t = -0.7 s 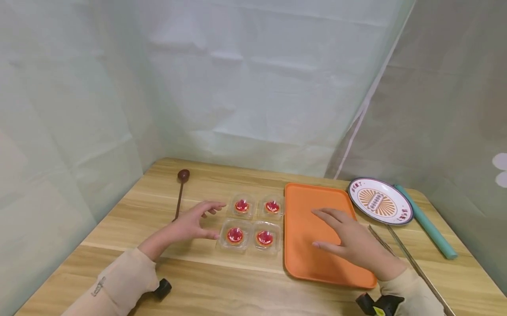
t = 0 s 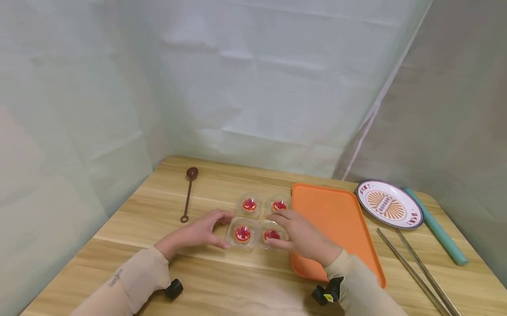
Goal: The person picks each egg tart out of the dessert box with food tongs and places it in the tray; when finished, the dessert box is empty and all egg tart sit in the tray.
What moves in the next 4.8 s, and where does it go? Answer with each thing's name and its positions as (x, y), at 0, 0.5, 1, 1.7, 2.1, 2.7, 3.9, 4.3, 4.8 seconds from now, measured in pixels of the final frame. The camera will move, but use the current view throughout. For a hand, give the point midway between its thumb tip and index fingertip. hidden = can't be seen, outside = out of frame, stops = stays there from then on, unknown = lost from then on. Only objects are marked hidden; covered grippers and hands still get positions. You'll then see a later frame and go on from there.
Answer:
clear plastic dome lid: (242, 233) (242, 233) (242, 233) (243, 229) (246, 222) (246, 226) (233, 271) (229, 274) (228, 275)
left hand: (223, 232) (224, 234) (225, 234) (225, 234) (227, 229) (238, 230) (217, 269) stops
right hand: (258, 230) (236, 230) (230, 232) (227, 224) (229, 220) (242, 222) (234, 273) (230, 280) (232, 277)

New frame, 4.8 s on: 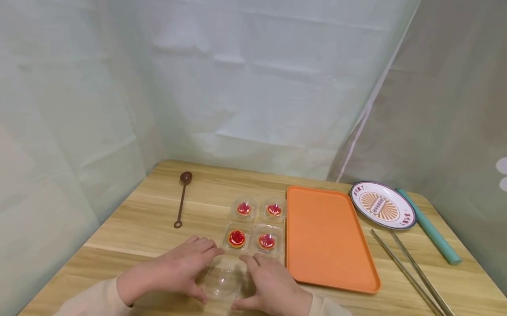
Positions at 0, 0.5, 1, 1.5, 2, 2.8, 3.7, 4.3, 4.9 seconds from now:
left hand: (208, 277) (218, 251) (234, 238) (246, 237) (250, 238) (251, 240) (251, 235) (259, 242) (260, 252)
right hand: (226, 282) (240, 264) (255, 240) (256, 235) (253, 237) (252, 236) (258, 230) (269, 233) (275, 247)

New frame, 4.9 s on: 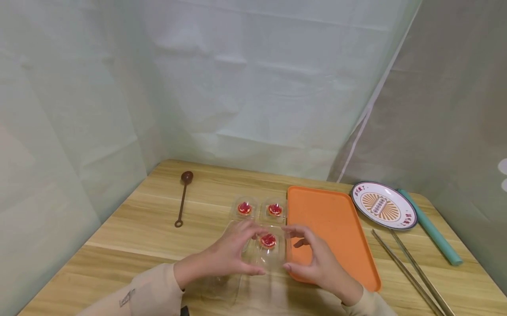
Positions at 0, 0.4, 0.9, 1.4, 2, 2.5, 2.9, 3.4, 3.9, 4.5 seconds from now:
clear plastic dome lid: (271, 248) (270, 258) (267, 270) (267, 275) (266, 276) stops
left hand: (260, 252) (258, 260) (255, 270) (253, 275) (254, 276) (252, 272) (247, 255) (236, 221) (229, 199) (224, 201)
right hand: (275, 247) (273, 258) (270, 271) (267, 278) (267, 279) (268, 273) (268, 256) (260, 233) (247, 207) (239, 198)

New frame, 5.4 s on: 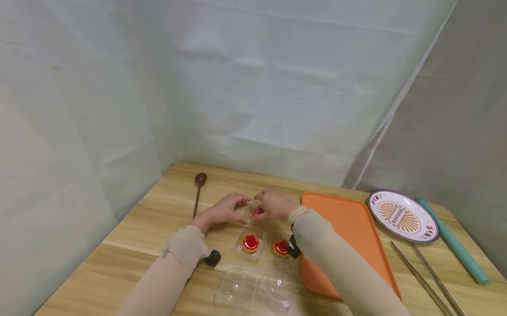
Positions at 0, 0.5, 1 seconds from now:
clear plastic dome lid: (257, 211) (257, 208) (261, 196)
right hand: (244, 211) (243, 208) (249, 195)

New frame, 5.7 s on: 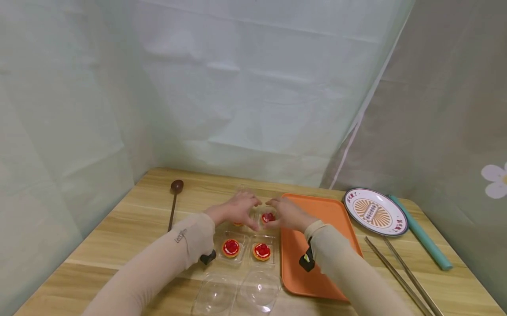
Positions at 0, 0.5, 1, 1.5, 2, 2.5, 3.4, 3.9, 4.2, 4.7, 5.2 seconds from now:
clear plastic dome lid: (269, 217) (269, 216) (269, 214) (270, 210) (270, 202) (272, 193) (272, 190) (270, 193) (269, 196) stops
right hand: (255, 216) (253, 217) (254, 214) (257, 208) (262, 200) (268, 191) (269, 186) (267, 189) (267, 191) (266, 195) (266, 196)

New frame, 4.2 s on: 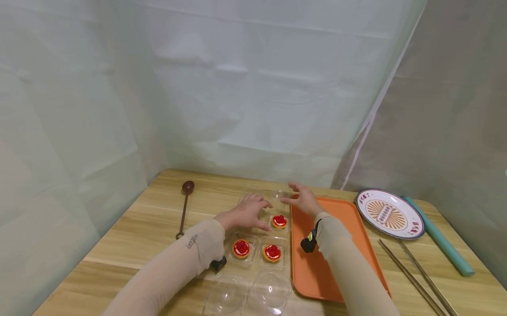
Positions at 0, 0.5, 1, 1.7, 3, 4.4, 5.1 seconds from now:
left hand: (264, 219) (264, 219) (264, 219) (262, 213) (261, 223) (255, 248) (258, 248)
right hand: (276, 192) (276, 196) (276, 197) (281, 192) (297, 200) (369, 261) (408, 268)

